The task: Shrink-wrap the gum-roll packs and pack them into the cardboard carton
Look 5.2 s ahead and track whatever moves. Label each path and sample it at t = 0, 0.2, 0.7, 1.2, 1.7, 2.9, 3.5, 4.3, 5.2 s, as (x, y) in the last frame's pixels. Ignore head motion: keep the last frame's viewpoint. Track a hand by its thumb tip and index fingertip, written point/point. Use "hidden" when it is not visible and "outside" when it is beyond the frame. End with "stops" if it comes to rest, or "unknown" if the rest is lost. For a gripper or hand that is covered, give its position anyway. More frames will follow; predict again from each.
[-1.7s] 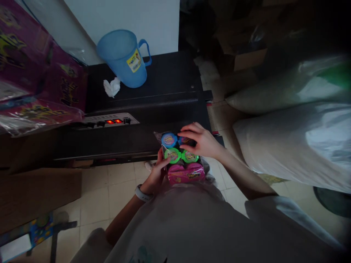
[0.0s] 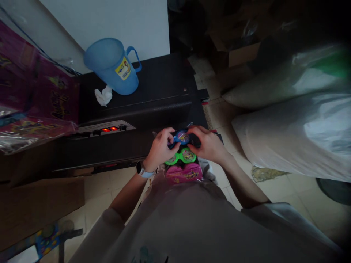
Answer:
pink gum-roll pack in clear film: (182, 156) (181, 156) (179, 155) (179, 152) (176, 141) (177, 142) (175, 142) (176, 142) (175, 145)
left hand: (178, 143)/(175, 133) (176, 146)/(176, 133) (153, 155)/(148, 149) (180, 176)/(159, 146) (179, 164)/(162, 142) (184, 167)/(177, 152) (182, 163)/(174, 148) (165, 143)/(158, 136) (167, 140)/(171, 131)
right hand: (190, 143)/(187, 135) (189, 143)/(187, 134) (193, 147)/(196, 134) (192, 167)/(194, 140) (187, 149)/(194, 130) (191, 159)/(191, 149) (188, 165)/(182, 154) (188, 138)/(188, 136) (187, 137)/(183, 119)

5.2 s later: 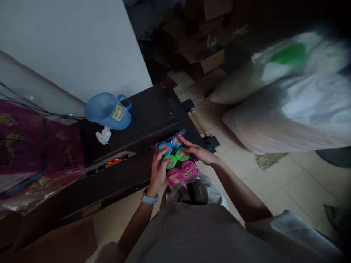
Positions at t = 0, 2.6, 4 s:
pink gum-roll pack in clear film: (177, 161) (207, 147) (204, 148)
left hand: (168, 158)/(170, 149) (190, 144)/(180, 140) (194, 139)/(193, 131)
right hand: (184, 151)/(177, 136) (212, 130)/(205, 122) (204, 135)/(198, 133)

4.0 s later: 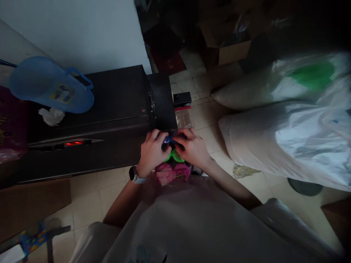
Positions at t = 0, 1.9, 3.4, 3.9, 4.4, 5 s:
pink gum-roll pack in clear film: (173, 158) (173, 153) stops
left hand: (166, 145)/(168, 136) (170, 175)/(153, 154) (171, 176)/(175, 162) (173, 176)/(176, 162) (172, 178)/(151, 151) (176, 170)/(159, 148)
right hand: (178, 144)/(172, 140) (187, 173)/(193, 150) (186, 172)/(187, 155) (189, 172)/(188, 163) (190, 173)/(194, 157) (192, 158)/(193, 152)

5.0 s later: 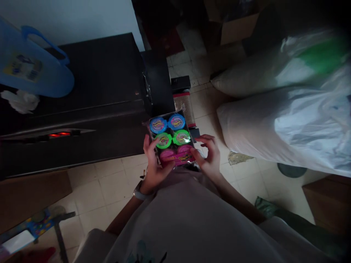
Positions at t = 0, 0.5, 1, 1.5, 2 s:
left hand: (175, 161)/(157, 138) (173, 143)/(172, 135) (172, 141)/(171, 131) (167, 142)/(165, 136) (154, 143)/(155, 139)
right hand: (193, 147)/(193, 141) (189, 140)/(180, 134) (186, 139)/(181, 132) (190, 138)/(181, 132) (192, 137)/(186, 130)

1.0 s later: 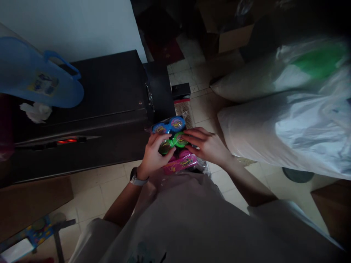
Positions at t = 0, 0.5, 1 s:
left hand: (174, 147)/(173, 138) (169, 148)/(168, 142) (156, 148)/(157, 145)

